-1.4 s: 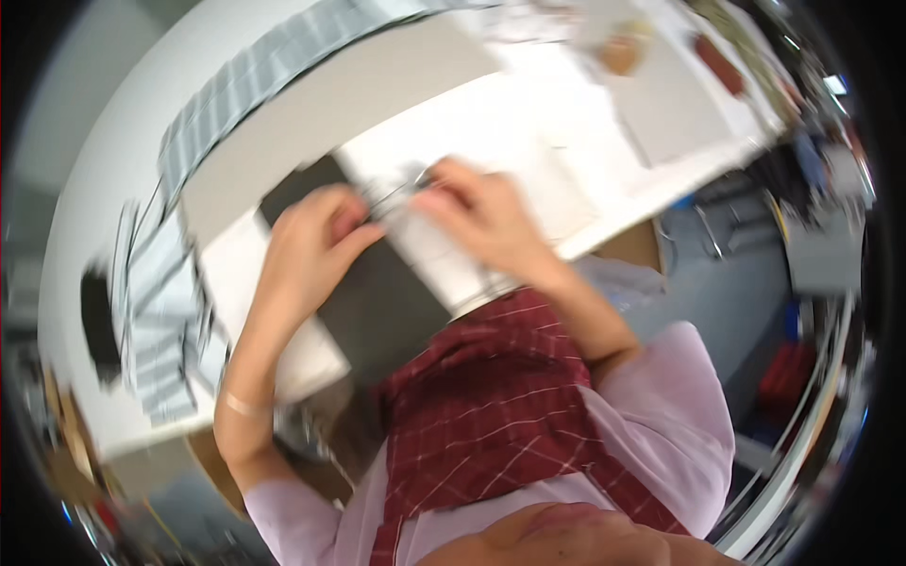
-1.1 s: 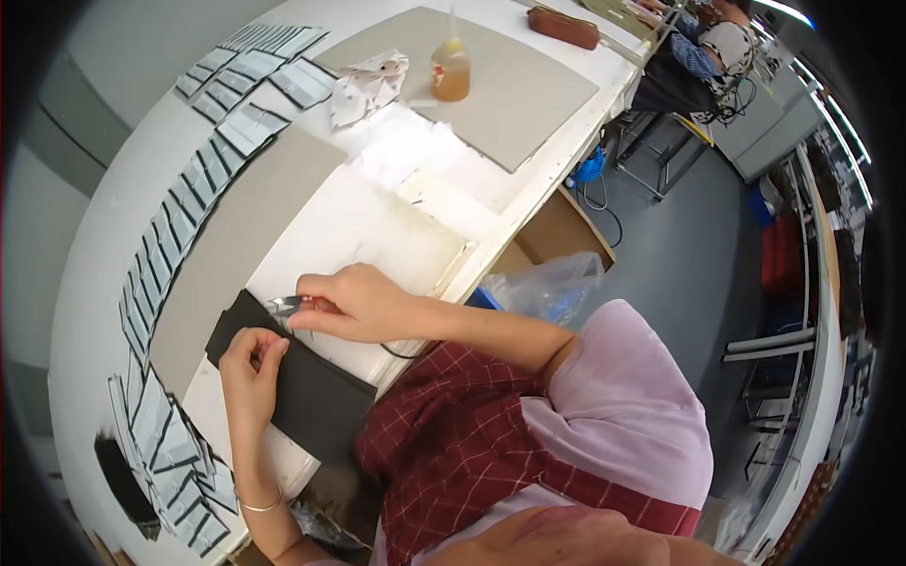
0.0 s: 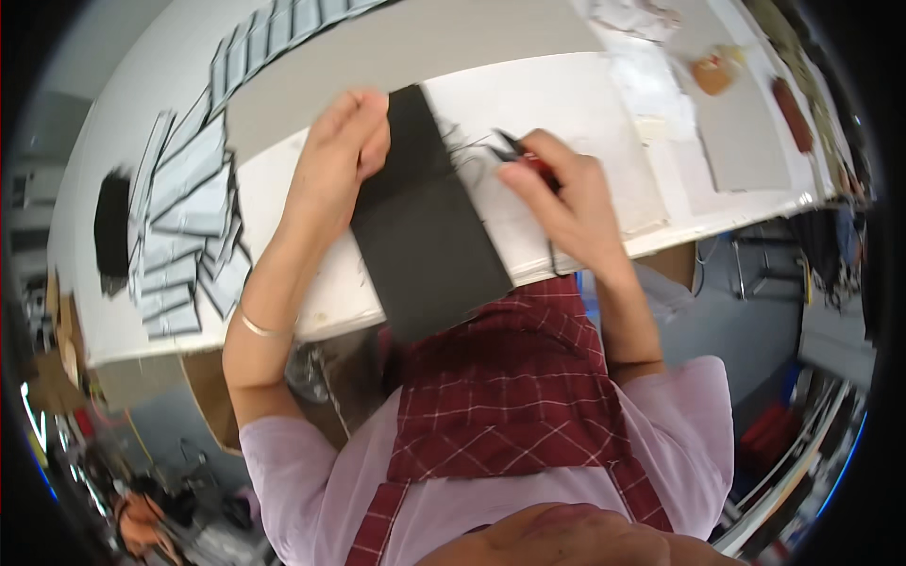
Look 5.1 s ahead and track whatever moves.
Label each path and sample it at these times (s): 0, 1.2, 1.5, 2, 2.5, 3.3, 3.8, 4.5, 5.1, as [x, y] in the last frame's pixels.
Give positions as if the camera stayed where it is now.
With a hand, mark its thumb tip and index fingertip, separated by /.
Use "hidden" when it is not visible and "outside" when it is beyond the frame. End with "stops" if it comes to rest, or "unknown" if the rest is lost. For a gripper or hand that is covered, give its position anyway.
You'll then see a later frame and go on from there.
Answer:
red and black thread snips: [529, 161] [542, 157] [514, 152] [494, 160] [520, 221] [457, 242] [452, 189] [482, 164] [440, 295]
black fabric panel with pale backing: [422, 219] [422, 219] [422, 219] [422, 219] [422, 219] [400, 226] [395, 220] [384, 216] [423, 231]
left hand: [381, 94]/[385, 114] [426, 124]/[424, 122] [445, 162]/[440, 158] [448, 150]/[441, 159] [362, 195]/[354, 201] [346, 228]/[334, 262] [397, 180]/[362, 212] [285, 195]/[317, 191] [363, 232]/[366, 216]
right hand: [496, 171]/[519, 169] [517, 169]/[541, 161] [496, 166]/[526, 160] [475, 172]/[504, 170] [487, 240]/[526, 229] [436, 257]/[455, 242] [423, 220]/[458, 204] [452, 184]/[485, 169] [443, 274]/[462, 271]

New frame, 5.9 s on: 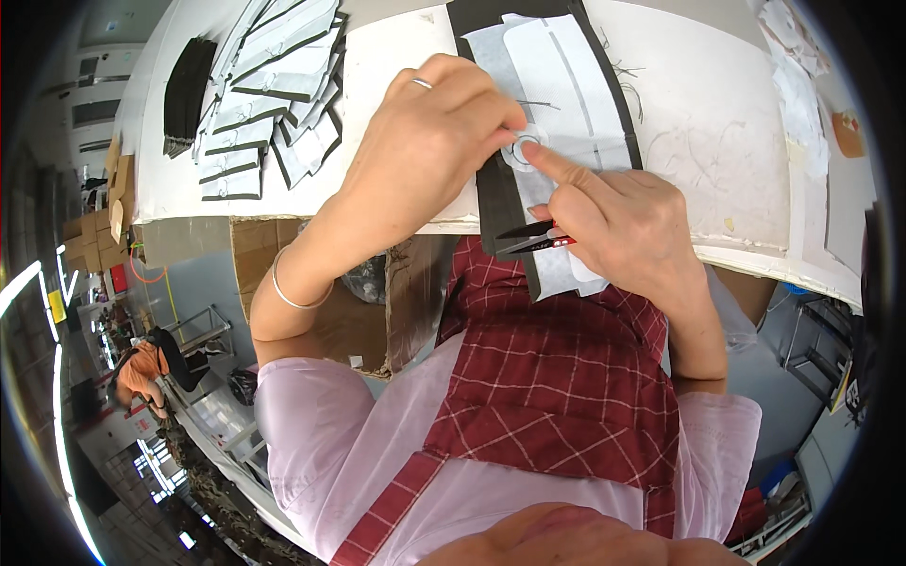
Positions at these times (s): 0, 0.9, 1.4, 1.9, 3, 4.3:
red and black thread snips: [545, 238] [547, 242] [549, 238] [551, 237] [560, 234] [607, 112]
left hand: [504, 137]/[504, 122] [499, 132]/[495, 118] [495, 125]/[491, 112] [498, 131]/[494, 118] [448, 141]/[429, 135] [494, 126]/[485, 112]
right hand: [546, 207]/[591, 218] [543, 212]/[593, 219] [555, 207]/[584, 214] [556, 206]/[585, 213] [552, 209]/[588, 211] [581, 135]/[616, 119]

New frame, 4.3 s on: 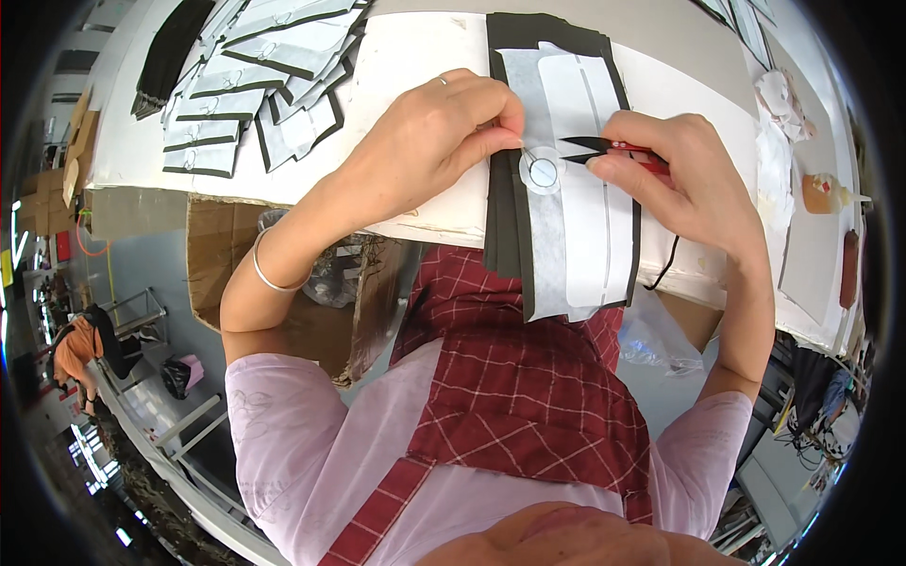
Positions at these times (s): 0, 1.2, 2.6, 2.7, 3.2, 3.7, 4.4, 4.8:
red and black thread snips: [620, 153] [598, 122] [728, 170] [747, 188] [703, 156] [653, 153] [684, 159] [587, 279]
black fabric panel with pale backing: [572, 177] [571, 176] [331, 7] outside outside stops
left hand: [510, 144]/[504, 130] [497, 139]/[491, 124] outside outside [609, 135]/[597, 118] [612, 123]/[595, 124] [540, 166]/[528, 166] [458, 190]/[427, 216]
right hand: [594, 169]/[624, 160] [552, 143]/[596, 140] [730, 132]/[715, 161] [748, 149]/[730, 169] [693, 164]/[683, 157] [633, 153]/[652, 162] [648, 174]/[657, 168] [578, 265]/[612, 203]

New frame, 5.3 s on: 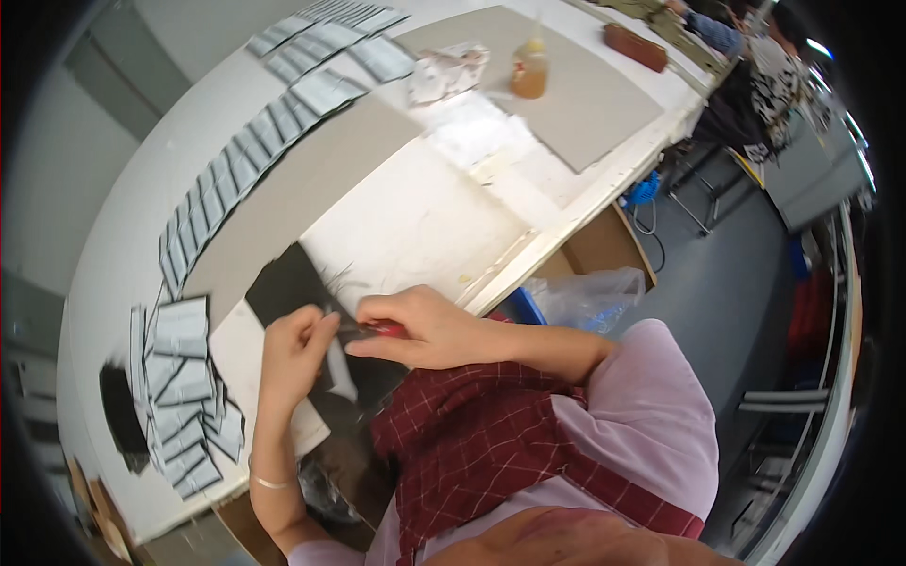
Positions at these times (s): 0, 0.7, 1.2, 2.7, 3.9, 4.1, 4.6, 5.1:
red and black thread snips: [379, 330] [356, 306] [402, 354] [404, 401] stops
black fabric panel with pale backing: [323, 344] [215, 319] [354, 347] stops
left hand: [334, 319]/[315, 347] [170, 331]/[191, 298] [293, 366]/[291, 353] [329, 358]/[323, 350] [336, 352]/[328, 349] [332, 350]/[321, 346] [335, 352]/[327, 351] [328, 352]/[320, 350]
right hand: [357, 356]/[380, 332] [347, 330]/[371, 314] [388, 345]/[398, 338] [381, 387]/[412, 369] [382, 387]/[411, 369] [381, 389]/[416, 369] stops

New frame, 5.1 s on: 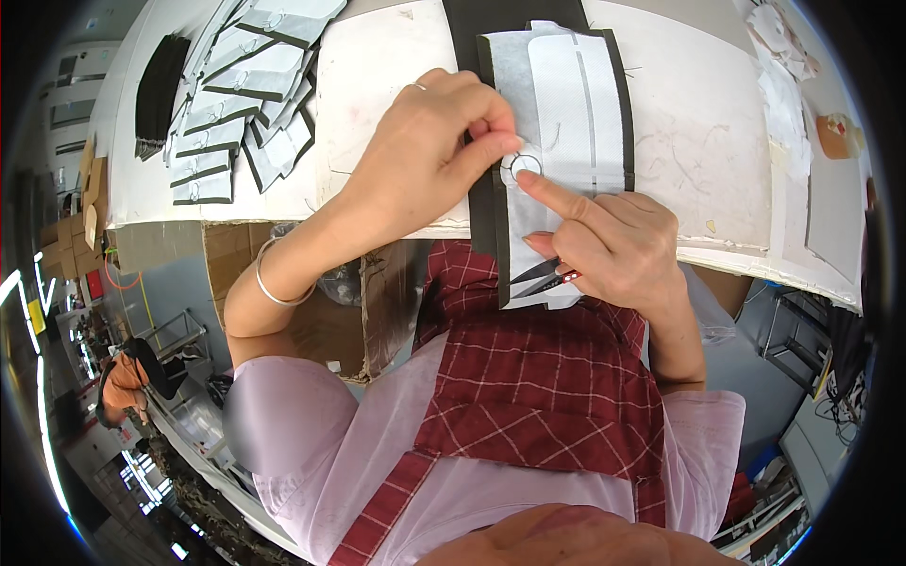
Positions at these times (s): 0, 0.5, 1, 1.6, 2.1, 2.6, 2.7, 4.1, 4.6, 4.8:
red and black thread snips: [553, 276] [556, 273] [561, 273] [616, 153] [575, 105] [577, 101] [617, 99] [693, 101] stops
black fabric panel with pale backing: [558, 166] [559, 165] [561, 166] [559, 167] [556, 165] [556, 163] [507, 169] [346, 247] [261, 266] [229, 278]
left hand: [502, 142]/[492, 132] [467, 145]/[462, 118] [493, 150]/[483, 132] [488, 149]/[493, 132] [499, 136]/[494, 122] [490, 139]/[484, 127] [421, 199]/[412, 191] [325, 244]/[308, 221] [232, 287]/[226, 283] [201, 287]/[198, 286]
right hand: [532, 238]/[597, 254] [533, 237]/[601, 256] [536, 238]/[606, 255] [587, 186]/[622, 153] [540, 129]/[589, 119] [537, 129]/[591, 115] [565, 130]/[621, 122] [683, 99]/[694, 122] [689, 99]/[701, 126] [686, 104]/[700, 132]

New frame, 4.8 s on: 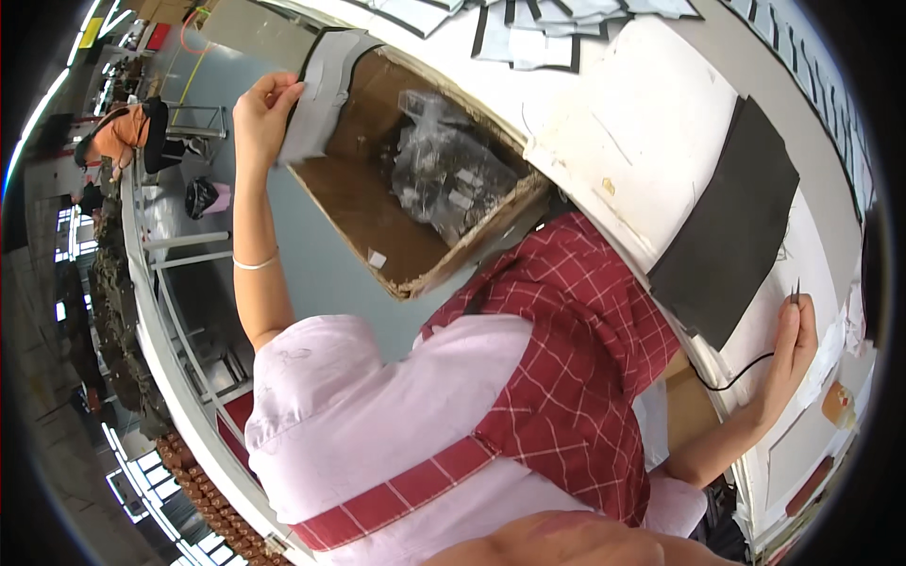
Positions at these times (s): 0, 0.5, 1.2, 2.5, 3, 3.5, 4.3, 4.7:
red and black thread snips: [796, 300] [788, 299] [789, 302] [775, 291] [769, 278] [709, 325] [739, 256] [757, 267]
black fabric panel with pale backing: [323, 93] [369, 22] outside outside stops
black fabric panel with pale backing: [728, 226] [728, 226] [728, 226] [728, 226] [728, 226] [728, 226] [721, 222] [805, 115]
left hand: [295, 78]/[291, 75] outside outside [765, 238]/[756, 222] [763, 235]/[754, 221] [697, 236]/[669, 206] [751, 209]/[716, 191] unknown
right hand: [793, 300]/[784, 322] [784, 301]/[778, 312] [782, 295]/[780, 317] [767, 281]/[769, 300] [759, 264]/[761, 282] [692, 316]/[731, 296] [715, 253]/[729, 273] [742, 259]/[751, 275]

